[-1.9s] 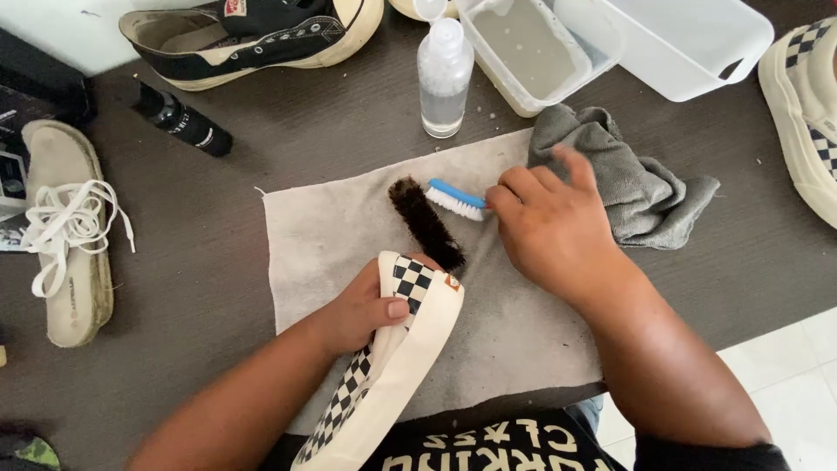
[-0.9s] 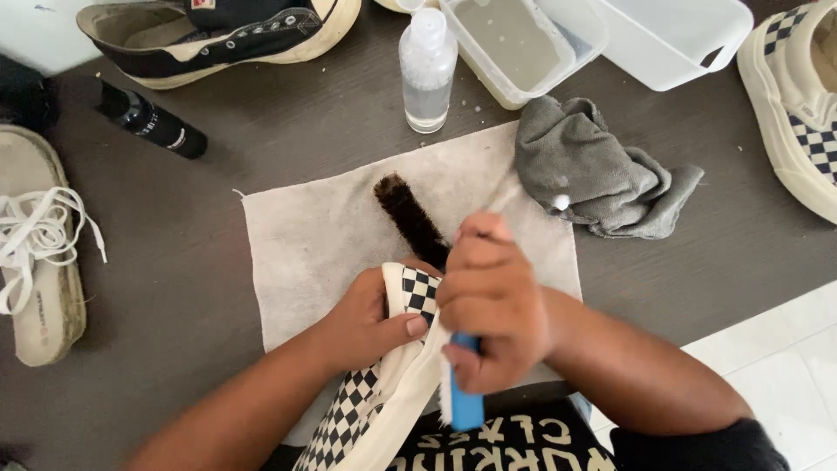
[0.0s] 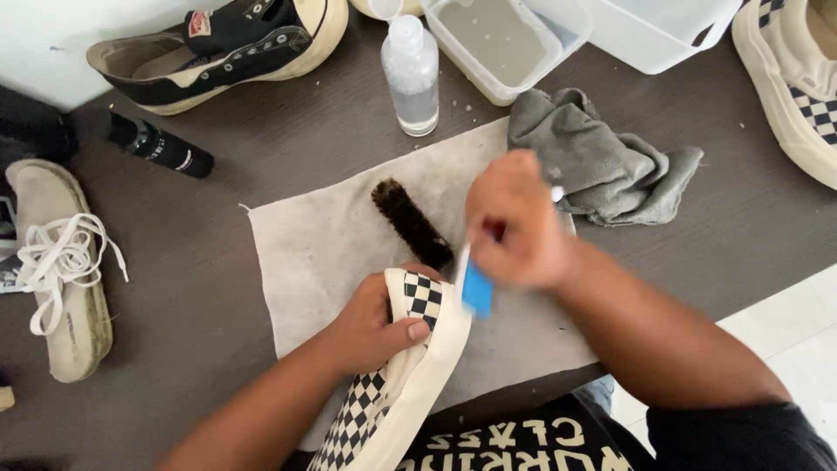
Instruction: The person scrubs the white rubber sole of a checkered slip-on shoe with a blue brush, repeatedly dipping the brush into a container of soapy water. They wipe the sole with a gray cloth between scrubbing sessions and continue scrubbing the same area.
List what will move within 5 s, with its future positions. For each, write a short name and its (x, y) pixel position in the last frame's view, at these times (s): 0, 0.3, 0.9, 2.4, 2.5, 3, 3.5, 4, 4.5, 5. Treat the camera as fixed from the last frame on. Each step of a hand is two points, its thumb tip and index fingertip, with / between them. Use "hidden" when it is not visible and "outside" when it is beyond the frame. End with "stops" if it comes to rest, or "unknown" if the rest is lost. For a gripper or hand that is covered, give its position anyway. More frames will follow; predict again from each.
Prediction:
blue and red scrub brush: (481, 268) (475, 263) (471, 336) (465, 358) (462, 393) (477, 298) (456, 412) (478, 289) (474, 361) (471, 302)
left hand: (433, 320)/(448, 284) (429, 323)/(444, 285) (425, 320)/(439, 286) (431, 324)/(440, 290) (431, 322)/(438, 289) (435, 322)/(439, 291) (429, 317)/(436, 291) (432, 320)/(439, 291) (436, 329)/(443, 300) (440, 331)/(445, 306)
right hand: (469, 229)/(483, 242) (458, 237)/(472, 250) (462, 283)/(468, 291) (455, 304)/(467, 311) (448, 336)/(471, 340) (476, 245)/(498, 259) (443, 377)/(467, 380) (462, 247)/(473, 258) (452, 316)/(468, 315) (454, 253)/(482, 267)

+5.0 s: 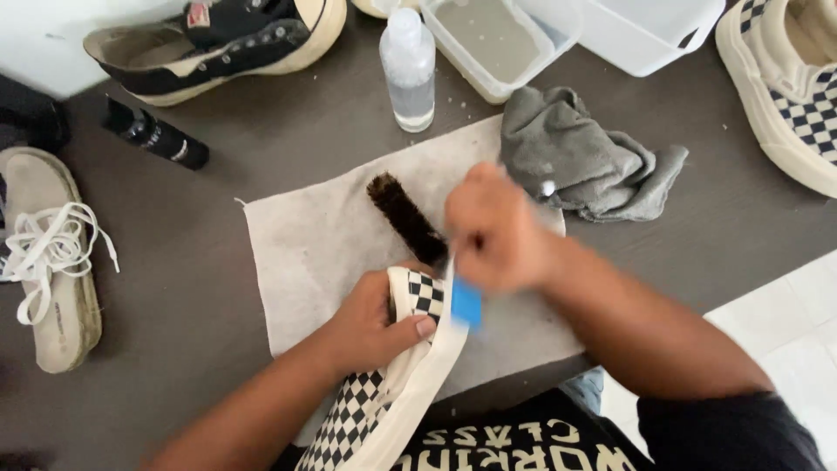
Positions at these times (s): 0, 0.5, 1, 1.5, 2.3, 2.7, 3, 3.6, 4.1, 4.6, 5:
checkered slip-on shoe: (392, 379) (386, 379) (388, 377) (384, 378) (376, 380) (377, 371) (377, 361) (380, 369) stops
blue and red scrub brush: (467, 288) (454, 320) (464, 324) (457, 287) (424, 350) (407, 386) (461, 217) (474, 242) (425, 241) stops
dark gray cloth: (585, 158) (585, 158) (585, 158) (585, 158) (585, 158) (585, 158) (585, 158) (585, 158) (566, 158) (542, 161) (395, 264)
left hand: (436, 317)/(441, 295) (433, 314)/(439, 295) (429, 318)/(440, 288) (425, 315)/(437, 287) (419, 314)/(436, 288) (409, 305)/(422, 276) (398, 281)/(417, 254) (400, 285)/(425, 254) (392, 279)/(416, 256) (395, 273)/(411, 251) (403, 276)/(419, 253)
right hand: (451, 240)/(477, 253) (444, 285)/(466, 290) (458, 285)/(473, 288) (478, 258)/(489, 263) (449, 325)/(468, 323) (436, 360)/(462, 349) (508, 169)/(505, 188) (488, 209)/(510, 203) (582, 173)/(590, 166) (560, 187)/(553, 148) (414, 264)/(404, 230)

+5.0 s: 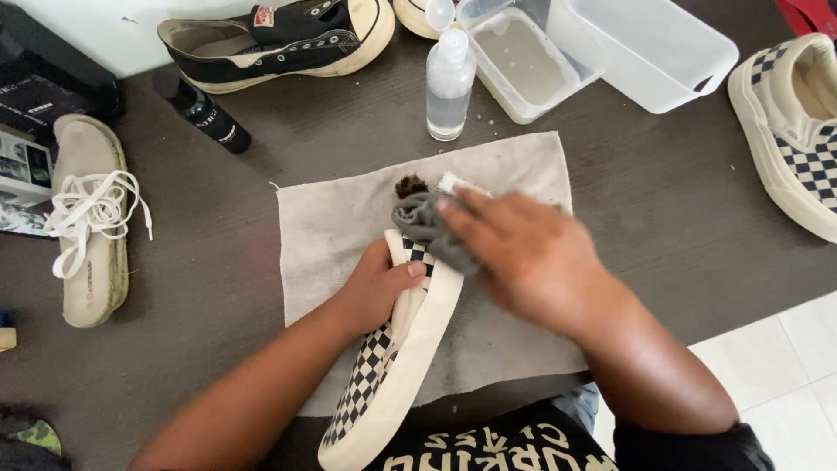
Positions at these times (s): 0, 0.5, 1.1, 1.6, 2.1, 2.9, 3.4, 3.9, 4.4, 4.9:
checkered slip-on shoe: (395, 348) (388, 351) (396, 349) (394, 347) (400, 327) (407, 294) (400, 293) (397, 295) stops
blue and red scrub brush: (468, 191) (468, 191) (468, 191) (468, 191) (497, 207) outside (538, 22) (529, 35) (534, 24) (565, 12)
dark gray cloth: (442, 228) (455, 267) (605, 168) (578, 163) (590, 155) stops
left hand: (424, 264)/(439, 247) (421, 256)/(440, 269) (419, 258)/(425, 276) (418, 257)/(433, 252) (406, 224)/(400, 208) (373, 188)/(434, 228) (355, 191)/(425, 208) (376, 189)/(432, 231) (382, 189)/(437, 236) (388, 191)/(435, 237)
right hand: (440, 249)/(437, 215) (455, 332)/(432, 305) (637, 205)/(617, 178) (563, 209)/(562, 155) (503, 226)/(507, 193) (584, 20)/(600, 23) (545, 55)/(566, 52) (532, 63)/(551, 59) (535, 52)/(555, 48) (563, 60)/(574, 24)

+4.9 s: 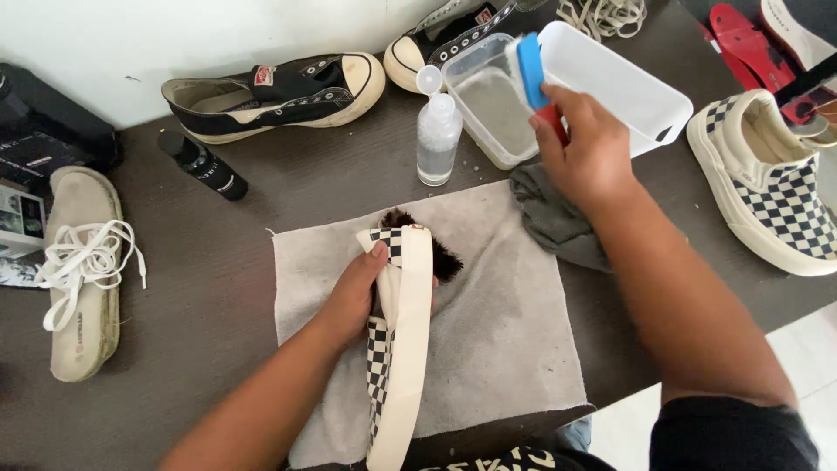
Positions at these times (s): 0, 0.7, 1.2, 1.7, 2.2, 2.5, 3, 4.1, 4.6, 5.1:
checkered slip-on shoe: (399, 345) (405, 322) stops
blue and red scrub brush: (540, 99) (544, 115) (549, 114) (552, 115) (554, 116) (553, 115) (552, 117) (559, 114) (553, 117) (545, 120)
right hand: (539, 118)/(547, 88) (545, 136)/(556, 106) (547, 136)/(580, 78) (548, 136)/(572, 89) (549, 135)/(567, 94) (548, 136)/(580, 81) (548, 135)/(564, 94) (559, 130)/(573, 92) (555, 131)/(567, 94) (546, 137)/(555, 100)

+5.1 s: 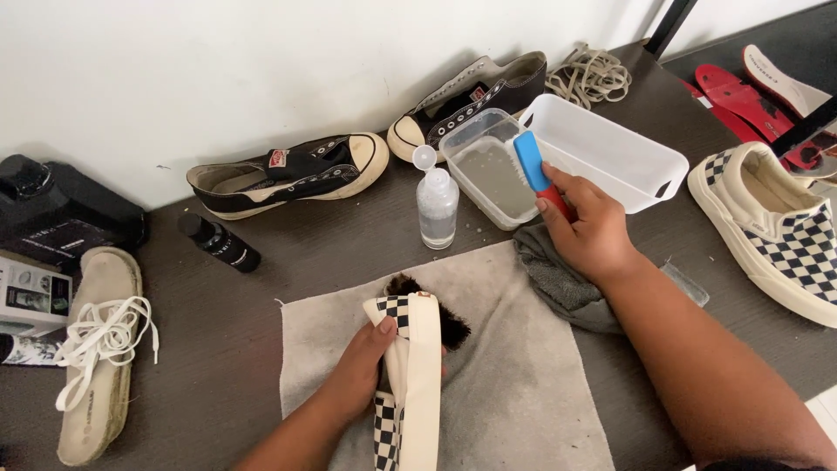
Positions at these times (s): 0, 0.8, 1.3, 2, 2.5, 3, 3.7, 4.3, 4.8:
checkered slip-on shoe: (411, 395) (414, 407) (425, 424) (424, 428) stops
blue and red scrub brush: (540, 186) (555, 207) (473, 387) (474, 468) (484, 386) (492, 324) (486, 346) outside (483, 407)
left hand: (393, 316)/(439, 351) (395, 318)/(421, 318) (429, 329)/(435, 318) (437, 338)/(442, 334) (442, 334)/(443, 330) (451, 331)/(447, 327) (446, 335)/(442, 329) (440, 342)/(440, 333) (445, 332)/(443, 328)
right hand: (543, 201)/(548, 167) (562, 219)/(559, 196) (452, 374)/(470, 351) (450, 434)/(467, 421) (479, 340)/(485, 347) (484, 291)/(493, 295) (482, 307)/(491, 318) (462, 437)/(473, 437) (476, 356)/(479, 358)

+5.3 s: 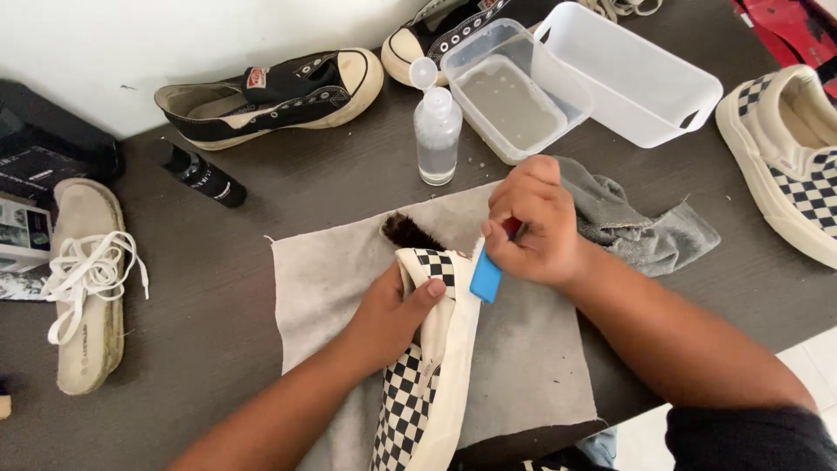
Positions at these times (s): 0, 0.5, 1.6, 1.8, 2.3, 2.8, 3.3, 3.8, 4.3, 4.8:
blue and red scrub brush: (492, 259) (474, 383) (474, 320) (478, 316) (479, 280) (466, 410) (474, 306) (475, 261) (467, 385) (477, 292)
right hand: (488, 222)/(498, 233) (466, 339)/(479, 337) (469, 276)/(485, 282) (467, 273)/(486, 284) (471, 238)/(495, 242) (437, 373)/(464, 371) (469, 257)/(485, 266) (471, 221)/(488, 237) (441, 345)/(467, 340) (474, 242)/(485, 256)

